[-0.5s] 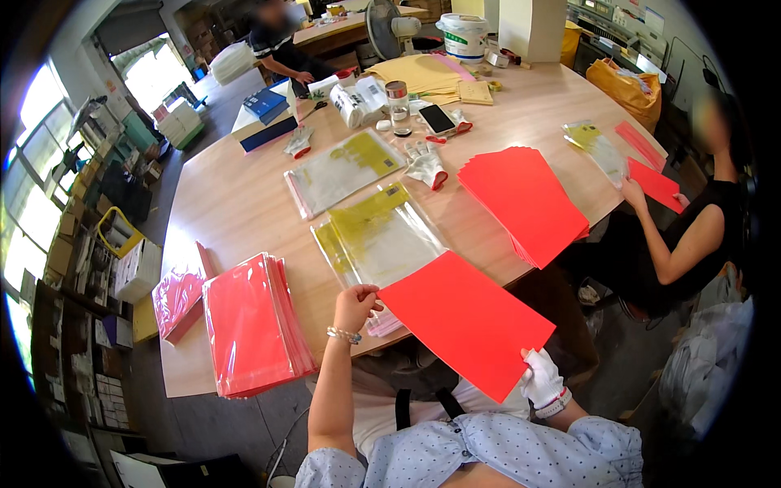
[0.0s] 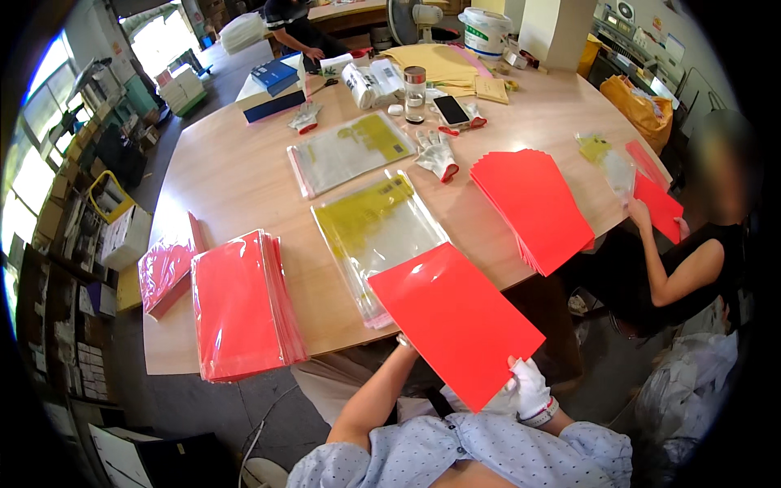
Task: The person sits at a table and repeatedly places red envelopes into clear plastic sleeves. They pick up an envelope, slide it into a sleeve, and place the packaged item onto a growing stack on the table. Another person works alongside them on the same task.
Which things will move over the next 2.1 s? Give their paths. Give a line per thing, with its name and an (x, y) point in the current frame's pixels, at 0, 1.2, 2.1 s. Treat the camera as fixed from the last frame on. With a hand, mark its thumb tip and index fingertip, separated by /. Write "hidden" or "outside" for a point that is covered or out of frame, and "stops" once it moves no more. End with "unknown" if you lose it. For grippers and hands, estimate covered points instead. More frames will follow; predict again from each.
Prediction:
red envelope: (455, 321) (409, 273) (406, 279)
clear plastic sleeve: (379, 242) (394, 252) (392, 262)
left hand: (432, 312)/(431, 301) (375, 354)/(381, 352) (388, 342)/(383, 345)
right hand: (513, 358)/(507, 356) (546, 344)/(544, 344) (477, 314)/(478, 303)

